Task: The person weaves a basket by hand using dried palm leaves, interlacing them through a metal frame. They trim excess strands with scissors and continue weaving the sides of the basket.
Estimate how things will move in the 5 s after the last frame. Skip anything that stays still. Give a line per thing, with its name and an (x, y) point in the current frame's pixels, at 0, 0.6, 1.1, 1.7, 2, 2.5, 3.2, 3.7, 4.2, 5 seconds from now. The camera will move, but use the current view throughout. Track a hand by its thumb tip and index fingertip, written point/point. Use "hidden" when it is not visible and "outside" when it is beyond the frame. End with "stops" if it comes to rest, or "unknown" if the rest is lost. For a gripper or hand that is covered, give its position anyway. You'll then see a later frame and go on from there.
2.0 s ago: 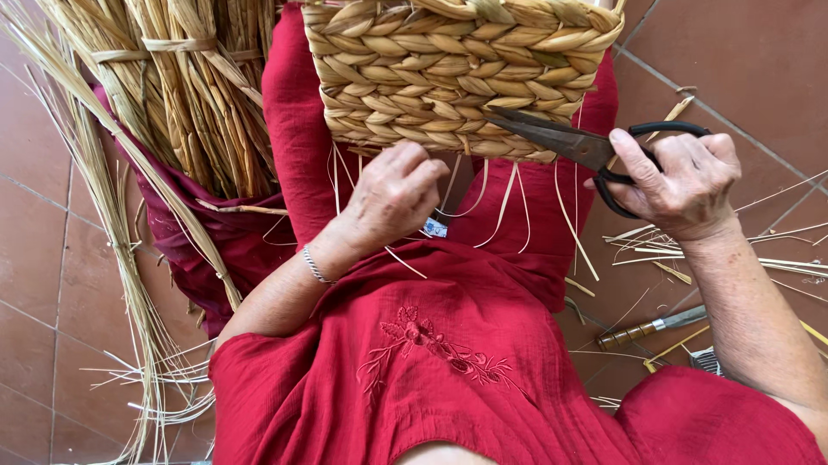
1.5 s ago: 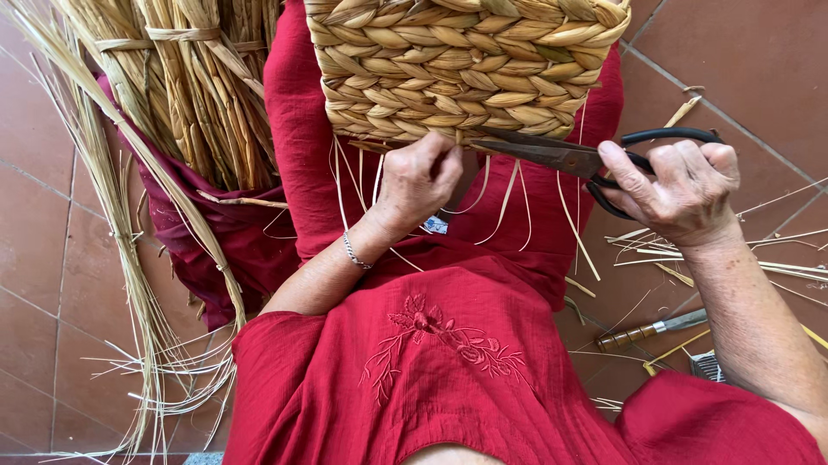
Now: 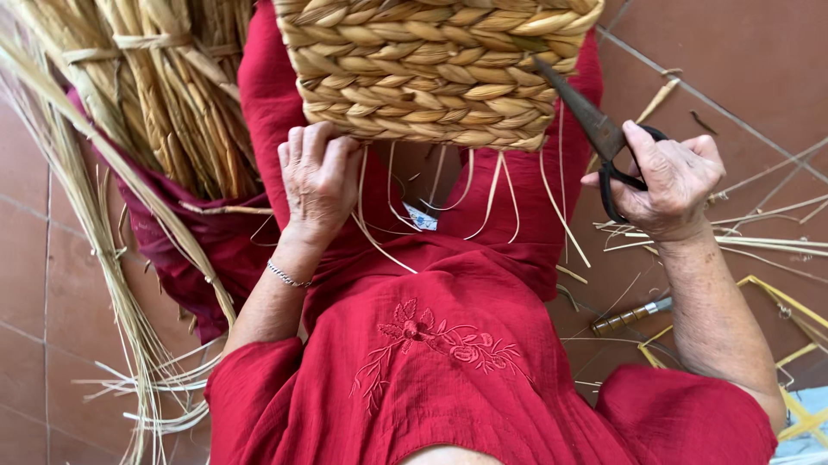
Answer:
woven basket on yellow metal frame: (433, 62) (403, 45) (396, 40) (351, 20) (353, 11) (351, 16) (377, 32) (377, 32) (378, 30) (361, 0)
black-handled scissors: (608, 139) (567, 205) (540, 195) (557, 200) (555, 191) (546, 200) (535, 198) (531, 196) (525, 191) (507, 178)
left hand: (357, 152)/(352, 137) (397, 123)/(388, 118) (461, 122)/(464, 110) (494, 72)/(506, 56) (482, 74)/(503, 50) (478, 68)/(478, 63) (497, 74)/(494, 70) (496, 79)/(491, 73) (488, 76)/(486, 71) (435, 53)/(435, 52)
right hand: (586, 176)/(632, 126) (543, 226)/(573, 186) (503, 223)/(541, 178) (516, 209)/(562, 176) (510, 204)/(556, 170) (511, 219)/(528, 174) (554, 222)/(498, 189) (550, 212)/(495, 187) (509, 209)/(499, 176) (476, 197)/(475, 164)

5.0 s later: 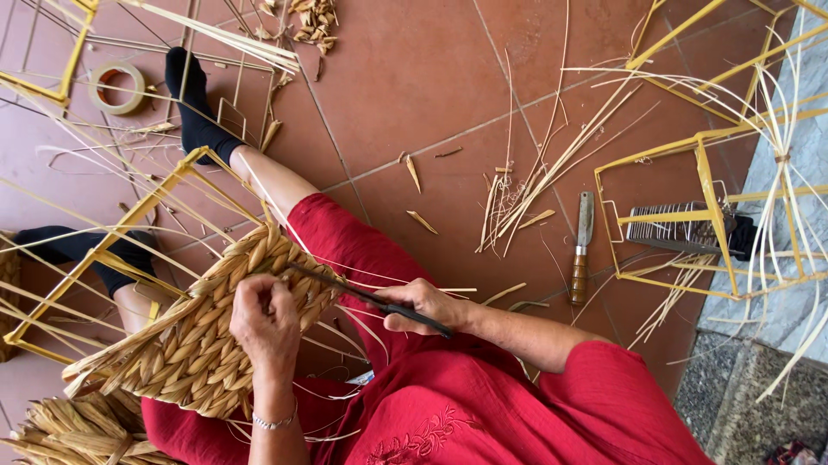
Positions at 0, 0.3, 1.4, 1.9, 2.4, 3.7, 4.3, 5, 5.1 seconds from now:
woven basket on yellow metal frame: (207, 310) (216, 301) (221, 311) (265, 292) (283, 270) (314, 230) (310, 237) (282, 278) (280, 276)
black-handled scissors: (375, 301) (419, 219) (424, 208) (424, 208) hidden hidden hidden hidden hidden
dried palm leaf strand: hidden hidden hidden hidden hidden hidden hidden (191, 403) (217, 399)
left hand: (275, 284)/(273, 285) (209, 346)/(205, 340) (118, 369)/(142, 340) (213, 362)/(197, 347) (194, 335)/(172, 340) (178, 424)/(174, 434) (230, 437)/(209, 456) (209, 372)/(197, 371) (238, 322)/(223, 319)
right hand: (389, 322)/(372, 302) (414, 239)/(417, 209) (296, 274)/(296, 219) (324, 224)/(314, 187) (334, 204)/(319, 177) (293, 183)/(289, 176) (286, 190)/(280, 186) (269, 220)/(257, 220) (266, 226)/(254, 227)

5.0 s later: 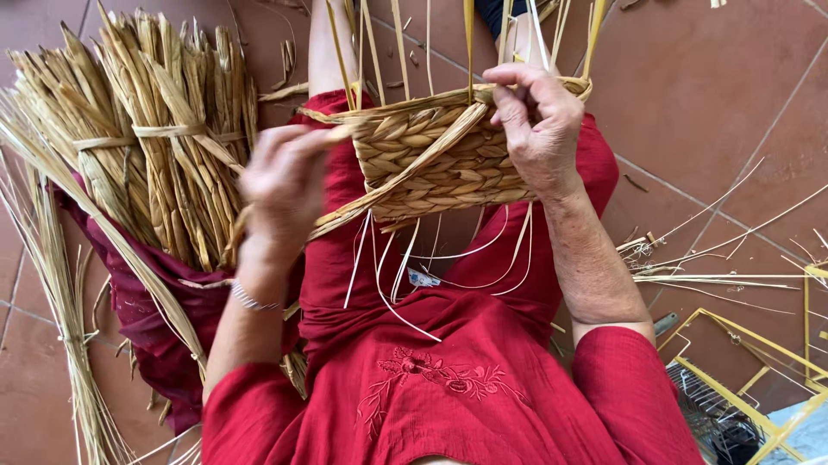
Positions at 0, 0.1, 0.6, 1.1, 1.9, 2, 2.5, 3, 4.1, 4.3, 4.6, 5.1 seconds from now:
woven basket on yellow metal frame: (459, 142) (462, 140) (456, 134) (461, 140) (463, 130) (464, 130) (464, 129) (470, 133) stops
dried palm leaf strand: (291, 158) (318, 178) (336, 165) (368, 149) (330, 188) (328, 186) (311, 217) (365, 182) (332, 142) (331, 143) (324, 52) (281, 68)
left hand: (322, 148)/(322, 139) (387, 137)/(389, 124) (420, 163)/(418, 140) (363, 72)/(352, 72) (399, 81)/(398, 61) (421, 67)/(410, 70) (339, 104)/(381, 123) (366, 122)/(354, 108) (323, 140)/(296, 145) (325, 106)/(302, 98) (411, 79)/(401, 70) (328, 102)/(365, 120)
right hand: (498, 86)/(493, 75) (491, 88)/(486, 79) (464, 89)/(460, 75) (460, 103)/(447, 87) (457, 85)/(456, 81) (460, 85)/(458, 82) (439, 81)/(438, 76) (421, 105)/(422, 93) (430, 119)/(420, 91) (423, 96)/(423, 86) (439, 92)/(434, 82) (425, 81)/(423, 75)

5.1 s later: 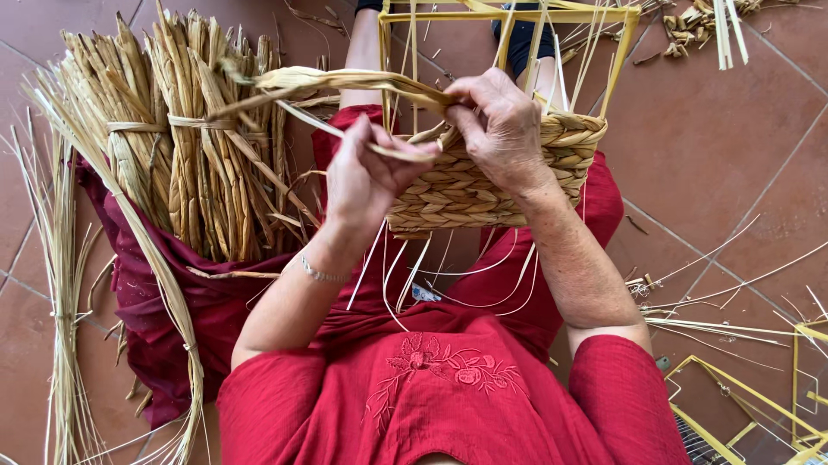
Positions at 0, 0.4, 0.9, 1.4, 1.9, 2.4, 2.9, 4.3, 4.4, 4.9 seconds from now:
woven basket on yellow metal frame: (492, 155) (491, 158) (492, 157) (460, 163) (446, 156) (448, 149) (451, 159) (496, 158) stops
dried palm leaf strand: (317, 78) (374, 111) (367, 138) hidden hidden hidden hidden hidden hidden hidden
left hand: (357, 114)/(389, 134) (394, 137)/(377, 91) (362, 136)/(355, 128) (341, 170)/(338, 161) (362, 110)/(361, 101) (367, 44)/(360, 41) (304, 126)/(331, 125) (353, 123)/(353, 120) (344, 104)/(348, 98) (418, 96)/(408, 89)
right hand: (449, 105)/(449, 100) (440, 125)/(438, 122) (447, 100)/(456, 76) (401, 135)/(391, 112) (382, 111)/(386, 101) (390, 109)/(393, 97) (375, 109)/(378, 105) (408, 134)/(403, 113) (406, 119)/(408, 108) (432, 108)/(433, 100)

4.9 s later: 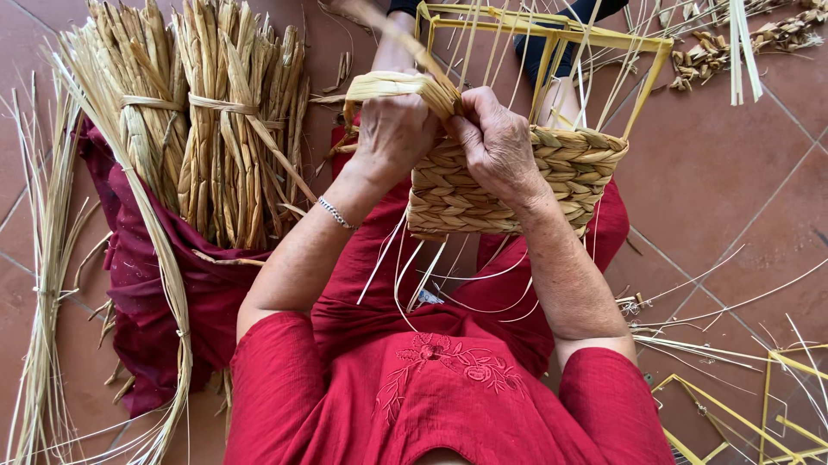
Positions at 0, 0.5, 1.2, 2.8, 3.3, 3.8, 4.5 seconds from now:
left hand: (439, 101)/(430, 94) (417, 87)/(412, 84) (419, 90)/(431, 78) unknown
right hand: (455, 114)/(457, 106) (459, 94)/(470, 73) (444, 90)/(449, 75) unknown

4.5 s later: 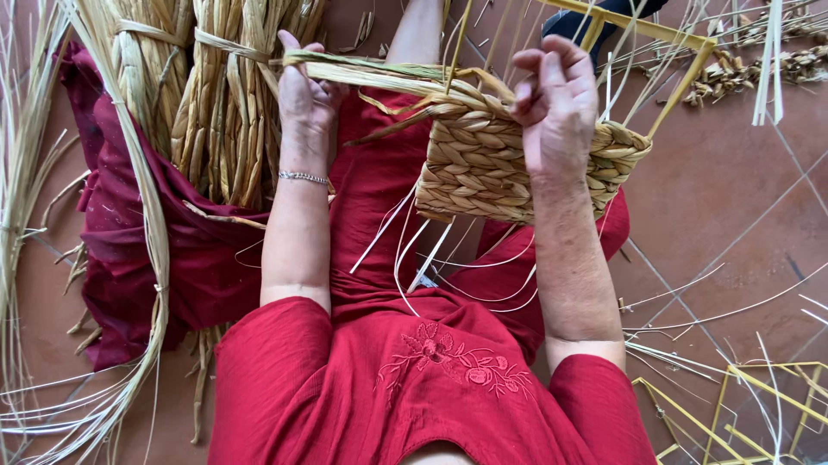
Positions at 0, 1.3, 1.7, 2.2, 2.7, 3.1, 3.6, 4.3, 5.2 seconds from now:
left hand: (273, 32)/(316, 50) (401, 99)/(382, 106) (500, 208)/(493, 196) (452, 124)/(437, 80) (413, 88)/(423, 88) (444, 79)/(449, 71) (447, 73)/(467, 74) (467, 82)/(467, 78) (483, 75)/(467, 71)
right hand: (554, 58)/(551, 48) (490, 108)/(485, 101) (478, 118)/(475, 127) (487, 114)/(488, 107) (496, 105)/(495, 112) (484, 125)/(488, 134) (492, 67)/(503, 52) (499, 82)/(507, 47) (615, 204)/(650, 196)

